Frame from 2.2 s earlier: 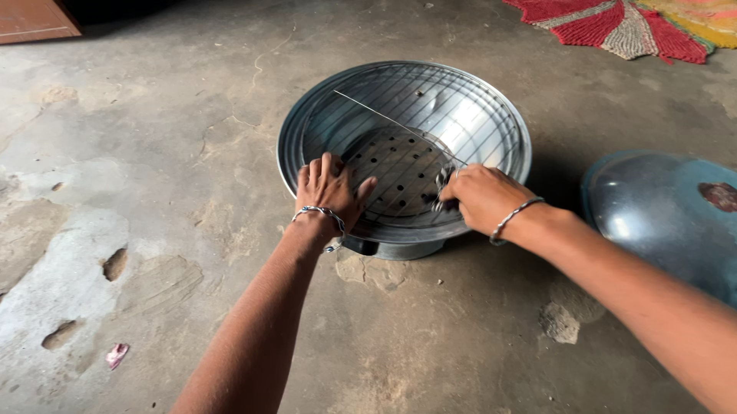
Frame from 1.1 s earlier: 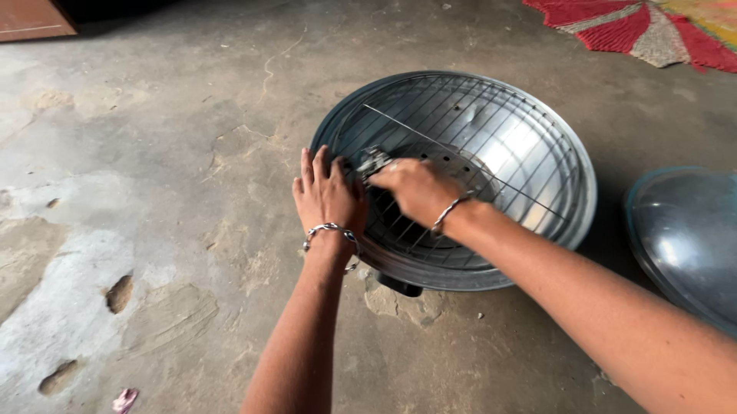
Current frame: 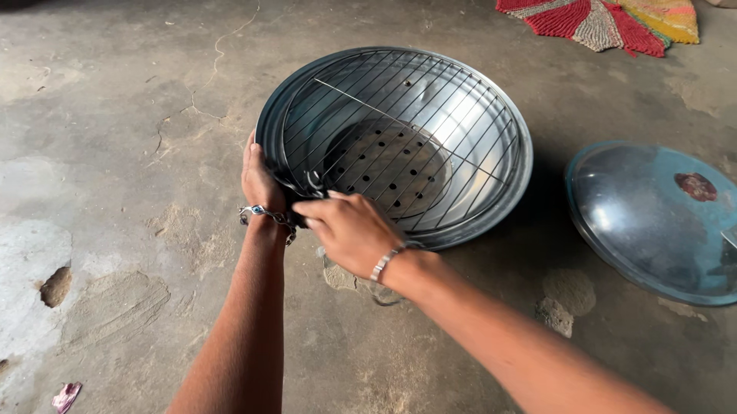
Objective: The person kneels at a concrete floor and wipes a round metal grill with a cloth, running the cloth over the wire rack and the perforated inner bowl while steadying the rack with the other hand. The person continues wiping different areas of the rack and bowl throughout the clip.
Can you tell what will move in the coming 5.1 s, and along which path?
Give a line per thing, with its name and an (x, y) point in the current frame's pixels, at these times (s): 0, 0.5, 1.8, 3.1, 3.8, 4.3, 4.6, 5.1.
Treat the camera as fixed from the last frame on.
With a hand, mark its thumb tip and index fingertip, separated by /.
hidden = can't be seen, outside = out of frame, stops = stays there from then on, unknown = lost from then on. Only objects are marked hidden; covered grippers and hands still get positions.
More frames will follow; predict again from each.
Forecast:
black and white patterned cloth: (302, 191) (410, 224) (504, 99) (304, 96) (452, 74) (347, 76) (397, 78) (374, 81)
left hand: (253, 147)/(260, 127) (288, 155)/(265, 129) (454, 169)/(418, 130) (425, 136)/(394, 109) (424, 128)/(396, 115) (422, 127)/(357, 85) stops
right hand: (314, 214)/(304, 215) (420, 254)/(410, 246) (512, 110)/(508, 102) (317, 84)/(303, 89) (467, 74)/(455, 65) (360, 84)/(348, 77) (417, 87)/(391, 80) (384, 84)/(374, 84)

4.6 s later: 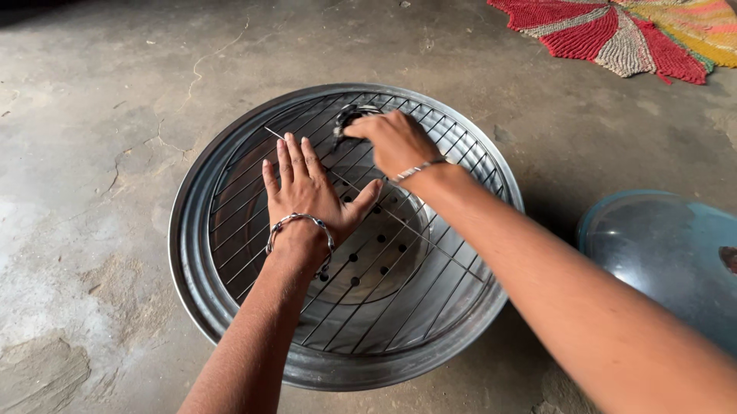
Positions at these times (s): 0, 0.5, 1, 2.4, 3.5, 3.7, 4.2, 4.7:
black and white patterned cloth: (352, 120) (327, 122) (314, 130) (381, 110) (385, 116) (345, 146) (357, 131) (348, 141)
right hand: (378, 130)/(346, 122) (340, 125)/(328, 126) (325, 142)/(316, 140) (382, 96)/(379, 96) (407, 103)/(381, 100) (379, 136)/(353, 133) (385, 138)/(379, 133) (385, 153)/(380, 156)

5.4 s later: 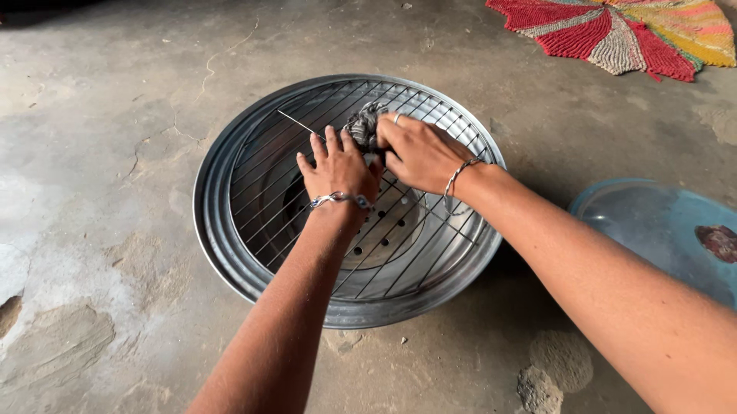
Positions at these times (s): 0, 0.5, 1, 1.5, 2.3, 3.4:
black and white patterned cloth: (366, 125) (381, 118) (393, 112) (371, 125) (426, 88) (376, 135)
right hand: (390, 150)/(386, 138) (390, 145)/(383, 139) (402, 130)/(387, 129) (385, 129)/(376, 114) (425, 109)/(417, 111) (394, 130)/(369, 131)

